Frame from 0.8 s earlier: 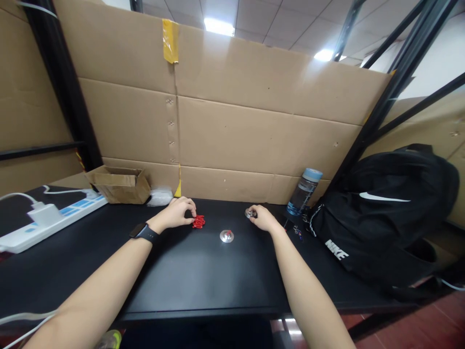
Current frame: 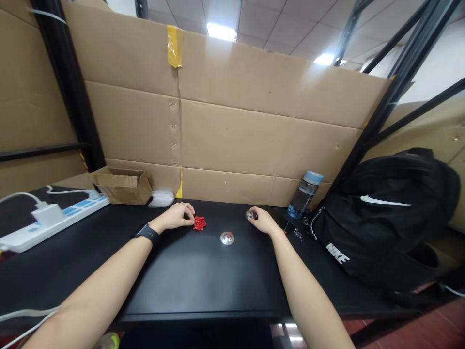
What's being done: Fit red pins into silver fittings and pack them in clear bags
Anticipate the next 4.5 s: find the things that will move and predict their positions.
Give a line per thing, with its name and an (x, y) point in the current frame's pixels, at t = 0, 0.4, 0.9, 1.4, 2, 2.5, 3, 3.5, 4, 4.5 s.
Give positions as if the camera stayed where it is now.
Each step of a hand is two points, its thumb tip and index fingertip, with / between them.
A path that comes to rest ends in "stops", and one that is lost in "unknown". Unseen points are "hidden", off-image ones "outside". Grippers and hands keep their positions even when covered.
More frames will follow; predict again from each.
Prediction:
round silver fitting: (251, 215) (250, 216) (250, 215) (250, 215) (250, 215) (250, 214) (246, 210) (237, 213) (222, 213) (221, 209)
small red pin: hidden hidden hidden hidden hidden (214, 239) (214, 238) (218, 237) (216, 214) (216, 210)
left hand: (195, 222)/(194, 222) (196, 223)/(196, 223) (196, 221)/(197, 219) (199, 221)/(200, 222) (199, 221)/(199, 223) (212, 239)/(210, 240) (213, 239)/(212, 237) (217, 233)/(217, 236) (217, 214)/(217, 214) (218, 209)/(219, 210)
right hand: (251, 221)/(249, 213) (251, 219)/(249, 213) (251, 220)/(249, 214) (251, 218)/(248, 213) (250, 218)/(248, 213) (251, 217)/(248, 210) (246, 216)/(242, 208) (236, 219)/(233, 210) (224, 222)/(224, 205) (220, 221)/(224, 202)

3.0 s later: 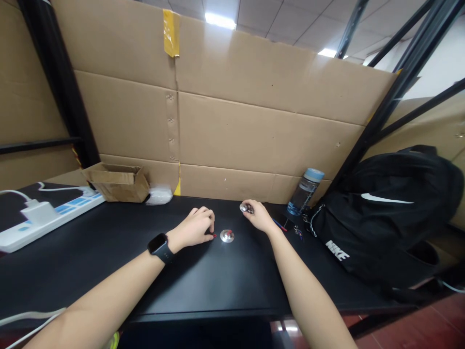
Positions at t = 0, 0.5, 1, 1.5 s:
round silver fitting: (246, 207) (237, 211) (223, 211) (222, 207)
small red pin: (214, 236) (218, 235) (216, 211) (217, 208)
left hand: (213, 237)/(212, 235) (217, 231)/(217, 234) (217, 212)/(217, 212) (218, 207)/(219, 208)
right hand: (246, 214)/(242, 206) (236, 217)/(234, 208) (224, 221)/(224, 203) (221, 219)/(225, 200)

